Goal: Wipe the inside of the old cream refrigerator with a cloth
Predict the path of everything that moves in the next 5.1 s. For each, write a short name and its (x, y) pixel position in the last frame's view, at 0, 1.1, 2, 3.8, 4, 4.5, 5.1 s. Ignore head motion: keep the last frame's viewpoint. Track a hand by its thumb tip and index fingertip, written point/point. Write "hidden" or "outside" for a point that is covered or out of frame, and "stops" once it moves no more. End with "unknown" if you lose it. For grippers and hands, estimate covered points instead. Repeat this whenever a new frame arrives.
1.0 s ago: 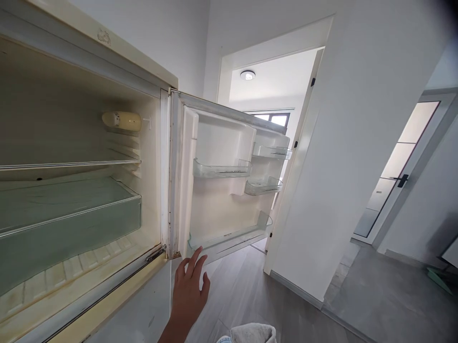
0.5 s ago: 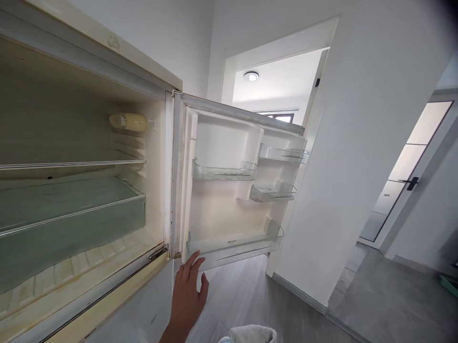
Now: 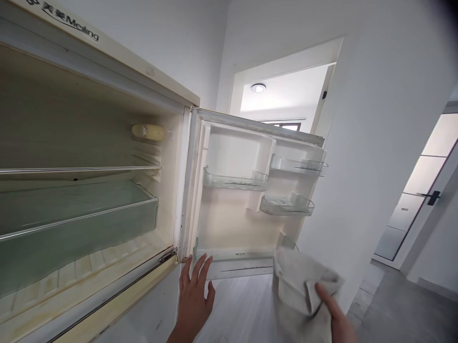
white cleaning cloth: (302, 293) (222, 150) (221, 150) (258, 142) (262, 138) (247, 167) (207, 167)
cream refrigerator door with clear shelves: (253, 193) (261, 203) (264, 202) (265, 202) (266, 203) (268, 201) (267, 198)
left hand: (206, 282)/(211, 259) (200, 287)/(204, 265) stops
right hand: (314, 284)/(304, 279) (232, 124)/(227, 127) (232, 156)/(214, 148) (253, 151)/(251, 155) (273, 149)/(265, 151) (243, 169)/(246, 174) (209, 168)/(214, 180)

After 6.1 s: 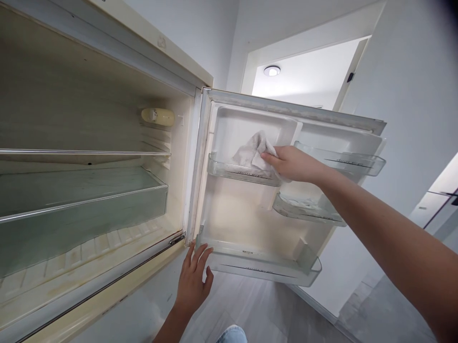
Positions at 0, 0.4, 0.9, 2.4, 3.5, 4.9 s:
white cleaning cloth: (255, 154) (236, 161) (246, 163) (212, 171) (297, 181) (235, 193)
cream refrigerator door with clear shelves: (279, 187) (279, 186) (277, 185) (275, 185) (272, 180) (277, 186)
right hand: (261, 153)/(275, 164) (244, 161)/(247, 165) (263, 171)/(256, 170) (225, 174)/(204, 168) (299, 208)/(300, 187) (245, 194)/(256, 177)

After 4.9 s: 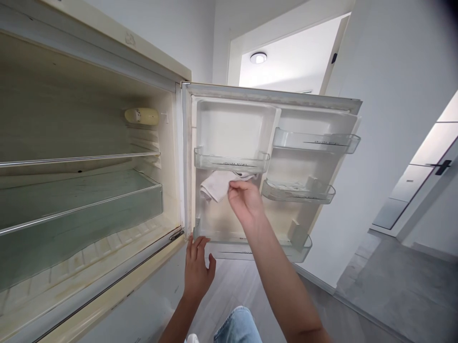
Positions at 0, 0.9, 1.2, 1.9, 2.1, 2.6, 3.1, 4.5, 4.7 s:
white cleaning cloth: (222, 184) (248, 186) (264, 155) (291, 105) (289, 114) (310, 130) (325, 113) (293, 128) (295, 128)
cream refrigerator door with clear shelves: (266, 173) (263, 174) (261, 175) (258, 177) (256, 176) (255, 174) (257, 176) (256, 172) (255, 170)
left hand: (208, 255)/(209, 240) (207, 255)/(209, 240) (207, 256)/(207, 241) (206, 255)/(206, 240) (206, 254)/(207, 241) (207, 254)/(208, 241) (206, 255)/(207, 240) (221, 250)/(219, 239) (221, 248)/(219, 239)
right hand: (231, 184)/(241, 166) (252, 170)/(253, 170) unknown

